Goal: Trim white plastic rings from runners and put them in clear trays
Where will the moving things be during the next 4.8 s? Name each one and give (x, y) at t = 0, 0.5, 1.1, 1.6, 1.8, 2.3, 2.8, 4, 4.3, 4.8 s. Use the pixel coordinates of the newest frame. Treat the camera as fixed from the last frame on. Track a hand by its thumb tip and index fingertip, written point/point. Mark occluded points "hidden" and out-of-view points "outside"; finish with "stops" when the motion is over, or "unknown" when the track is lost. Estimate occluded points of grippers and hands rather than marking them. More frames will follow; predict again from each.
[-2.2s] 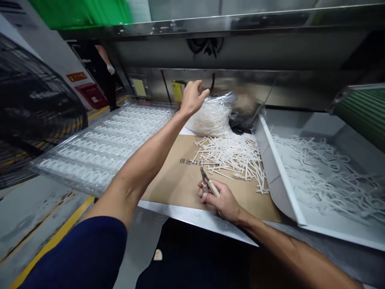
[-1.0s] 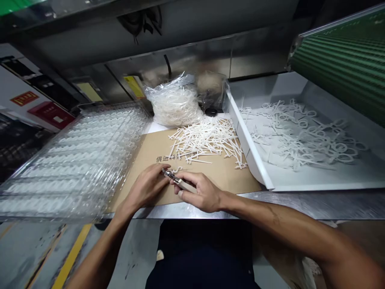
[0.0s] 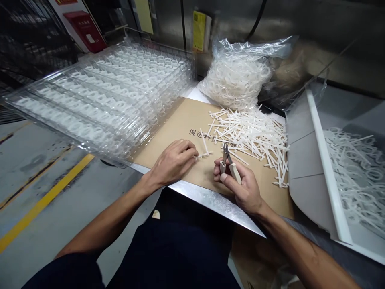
side cutters with cream handles: (228, 162) (228, 163) (219, 167) (216, 169) (215, 169) (216, 168) (216, 168) (218, 163) stops
white plastic runner: (205, 153) (211, 160) (218, 147) (216, 147) (216, 148) (219, 150) (219, 150) hidden hidden hidden
left hand: (196, 158)/(197, 158) (199, 163)/(201, 158) (201, 157)/(199, 149) (201, 157)/(198, 148) (201, 158)/(198, 148) (203, 162)/(200, 151) (203, 162)/(200, 152) (203, 163)/(197, 152) stops
right hand: (221, 173)/(216, 164) (222, 174)/(215, 164) (220, 174)/(211, 171) (217, 174)/(213, 180) (216, 174)/(213, 182) (217, 174)/(213, 181) (217, 174)/(213, 180) (220, 166)/(214, 178) (220, 167)/(218, 182) (219, 169)/(224, 187)

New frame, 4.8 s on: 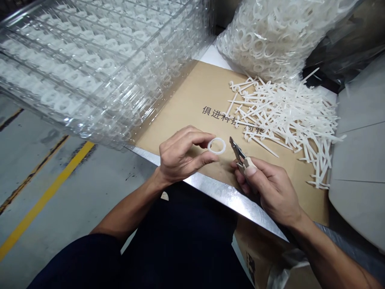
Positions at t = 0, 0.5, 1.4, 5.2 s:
side cutters with cream handles: (239, 156) (239, 156) (240, 157) (263, 158)
left hand: (224, 160)/(216, 141) (225, 164)/(217, 144) (223, 166)/(218, 144) (28, 99)/(17, 75)
right hand: (244, 164)/(246, 184) (243, 164)/(237, 178) (244, 166)/(234, 172) (244, 163)/(246, 153)

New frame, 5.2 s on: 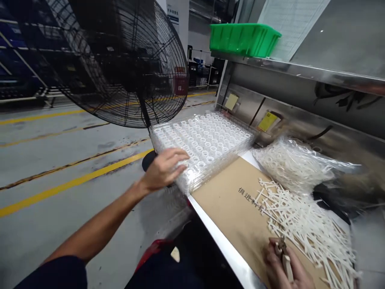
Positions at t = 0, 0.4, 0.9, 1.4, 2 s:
side cutters with cream handles: (285, 257) (282, 254) (283, 250) (277, 253) (276, 255)
left hand: (185, 165)/(190, 159) (193, 188)/(197, 179) (193, 196)/(195, 183) (187, 214)/(186, 198) (165, 164)/(159, 149)
right hand: (267, 253)/(268, 244) (269, 255)/(272, 241) (272, 251)/(275, 237) (269, 253)/(269, 239) (268, 252)/(268, 240)

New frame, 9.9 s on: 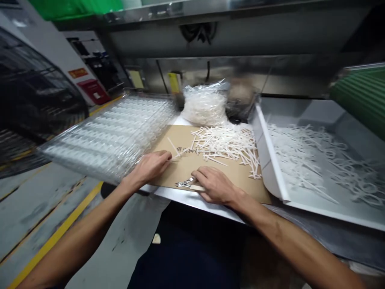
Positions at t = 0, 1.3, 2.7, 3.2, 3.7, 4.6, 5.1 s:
side cutters with cream handles: (189, 185) (193, 176) (194, 175) (194, 176) (195, 176) (195, 175) (196, 172)
white plastic runner with ring: (176, 153) (188, 156) (192, 159) (193, 159) (193, 160) hidden hidden
left hand: (171, 159)/(170, 162) (177, 169)/(173, 161) (181, 171)/(179, 161) (182, 172)/(179, 162) (182, 173)/(180, 162) (182, 170)/(178, 163) (179, 168)/(177, 161)
right hand: (200, 189)/(193, 178) (193, 179)/(189, 182) (193, 177)/(193, 188) (193, 177)/(193, 187) (194, 177)/(195, 190) (195, 175)/(195, 189) (196, 172)/(195, 186)

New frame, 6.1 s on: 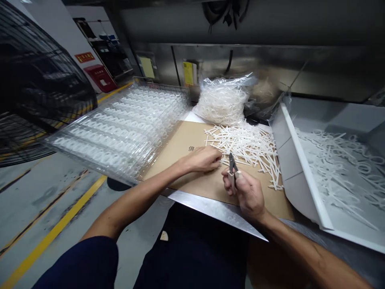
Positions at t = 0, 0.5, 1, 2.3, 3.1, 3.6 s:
side cutters with cream handles: (232, 170) (234, 164) (236, 162) (212, 174) (210, 182) (211, 182)
white plastic runner with ring: (223, 161) (203, 158) (203, 159) (182, 164) (204, 163) (205, 165)
left hand: (218, 163)/(216, 164) (195, 155)/(198, 156) (193, 154)/(196, 155) (179, 170)/(179, 167) (194, 175)/(195, 165) (195, 178)/(197, 166)
right hand: (238, 175)/(223, 174) (239, 170)/(225, 170) (241, 168)/(226, 166) (220, 176)/(207, 183) (211, 186)/(209, 194) (214, 186)/(215, 197)

